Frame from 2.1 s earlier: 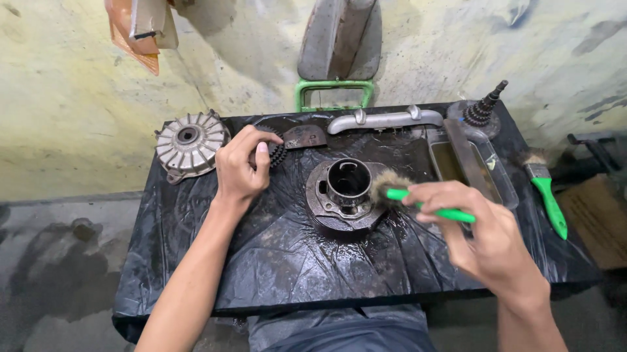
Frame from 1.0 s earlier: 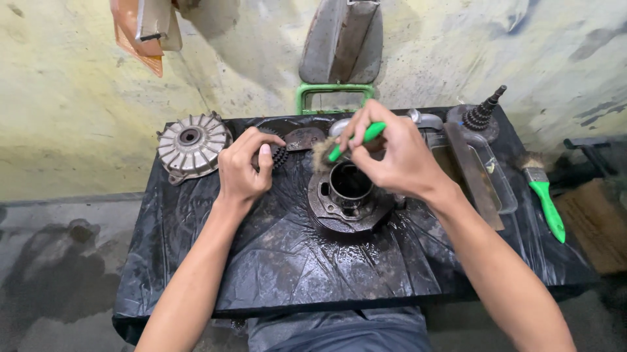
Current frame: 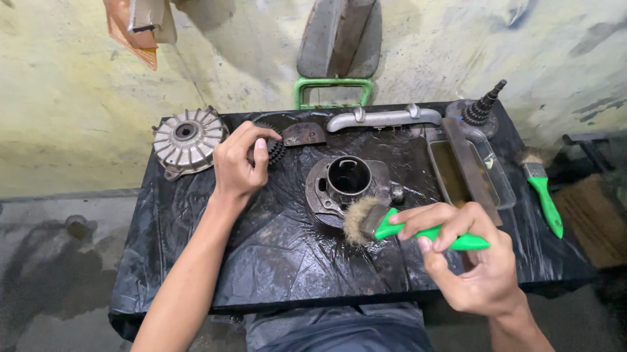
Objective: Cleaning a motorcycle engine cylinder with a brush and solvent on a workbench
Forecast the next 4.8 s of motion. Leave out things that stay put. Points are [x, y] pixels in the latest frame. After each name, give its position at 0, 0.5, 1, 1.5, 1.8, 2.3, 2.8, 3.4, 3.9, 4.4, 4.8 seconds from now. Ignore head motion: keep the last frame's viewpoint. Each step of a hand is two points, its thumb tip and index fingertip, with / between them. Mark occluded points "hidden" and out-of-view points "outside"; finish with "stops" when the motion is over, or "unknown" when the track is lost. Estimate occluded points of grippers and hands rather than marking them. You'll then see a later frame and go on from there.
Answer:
green-handled paintbrush: [411, 230] [435, 214] [373, 133] [380, 228] [406, 229] [380, 235] [399, 228] [428, 222] [421, 231] [418, 236] [418, 247]
right hand: [424, 242]/[442, 247] [448, 222]/[469, 231] [375, 130]/[386, 130] [397, 242]/[405, 244] [421, 237]/[442, 236] [392, 247]/[408, 242] [417, 231]/[436, 227] [445, 223]/[466, 223] [441, 232]/[462, 230] [441, 230]/[459, 227] [441, 242]/[457, 237]

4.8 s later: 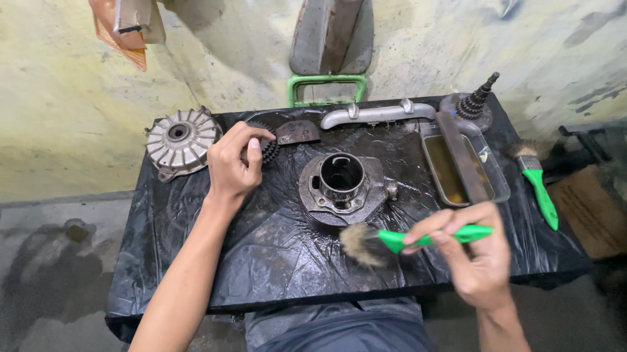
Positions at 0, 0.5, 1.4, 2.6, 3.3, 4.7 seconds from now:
green-handled paintbrush: [413, 241] [411, 230] [455, 175] [437, 171] [438, 161] [445, 181]
right hand: [436, 236]/[452, 229] [433, 223]/[445, 219] [488, 155]/[505, 160] [471, 140]/[486, 141] [467, 139]/[487, 147] [475, 165]/[498, 173]

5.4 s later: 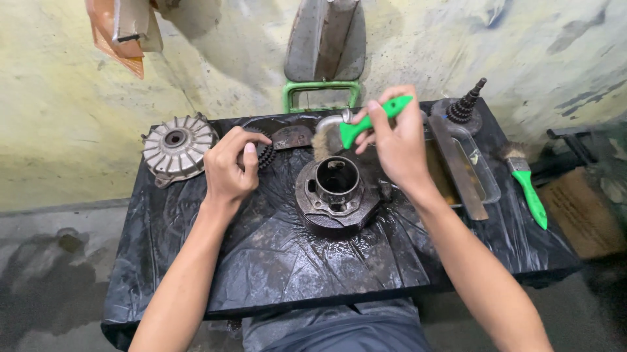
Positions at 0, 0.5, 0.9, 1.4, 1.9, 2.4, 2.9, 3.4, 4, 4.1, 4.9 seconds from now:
green-handled paintbrush: [361, 125] [334, 194] [419, 150] [332, 123] [357, 196] [398, 131] [310, 147] [405, 195] [323, 127] [309, 142] [398, 134]
right hand: [373, 103]/[380, 100] [338, 167]/[342, 162] [435, 116]/[453, 116] [335, 95]/[339, 89] [367, 171]/[374, 168] [408, 102]/[419, 97] [313, 125]/[319, 120] [416, 166]/[433, 160] [323, 100]/[331, 96] [311, 115]/[317, 111] [400, 98]/[412, 96]

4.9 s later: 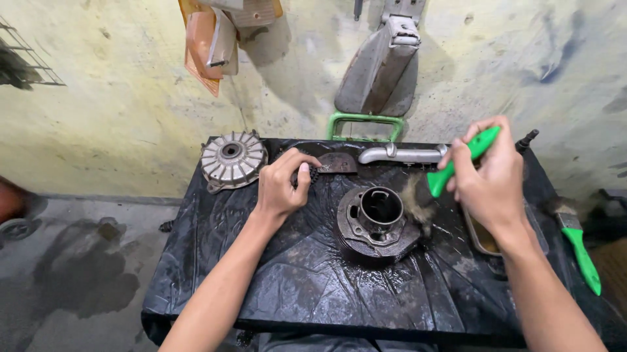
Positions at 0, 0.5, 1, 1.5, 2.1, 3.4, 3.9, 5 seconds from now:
green-handled paintbrush: [451, 172] [366, 199] [469, 196] [374, 156] [416, 241] [432, 244] [423, 159] [478, 215]
right hand: [456, 139]/[469, 138] [366, 176]/[376, 176] [481, 161]/[498, 164] [371, 125]/[383, 125] [420, 218]/[429, 222] [437, 219]/[449, 219] [422, 133]/[434, 135] [499, 203]/[509, 194]

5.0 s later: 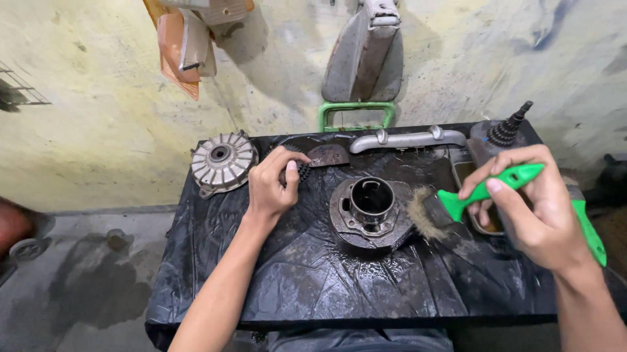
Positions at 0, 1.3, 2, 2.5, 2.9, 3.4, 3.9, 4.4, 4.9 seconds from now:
green-handled paintbrush: [471, 197] [440, 239] [414, 153] [365, 202] [437, 224] [425, 151] [353, 196] [440, 228] [412, 152]
right hand: [492, 182]/[502, 172] [460, 235]/[473, 230] [418, 142]/[432, 140] [373, 188]/[384, 187] [453, 205]/[467, 201] [423, 134]/[441, 132] [355, 191]/[363, 189] [467, 219]/[476, 219] [415, 136]/[429, 132]

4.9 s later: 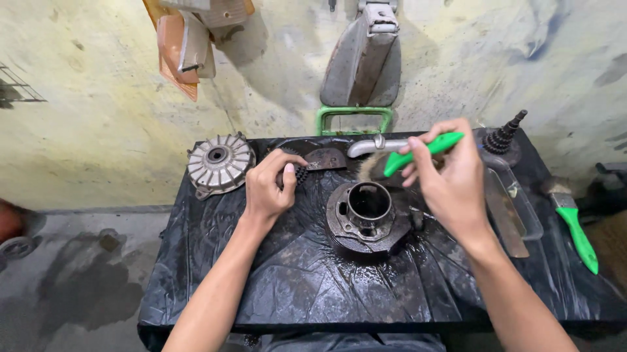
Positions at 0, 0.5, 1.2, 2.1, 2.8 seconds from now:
green-handled paintbrush: [409, 157] [374, 219] [389, 153] [458, 171] [367, 209]
right hand: [412, 142]/[426, 139] [386, 209]/[392, 206] [393, 136]/[407, 133] [471, 147]/[489, 144] [371, 199]/[382, 197]

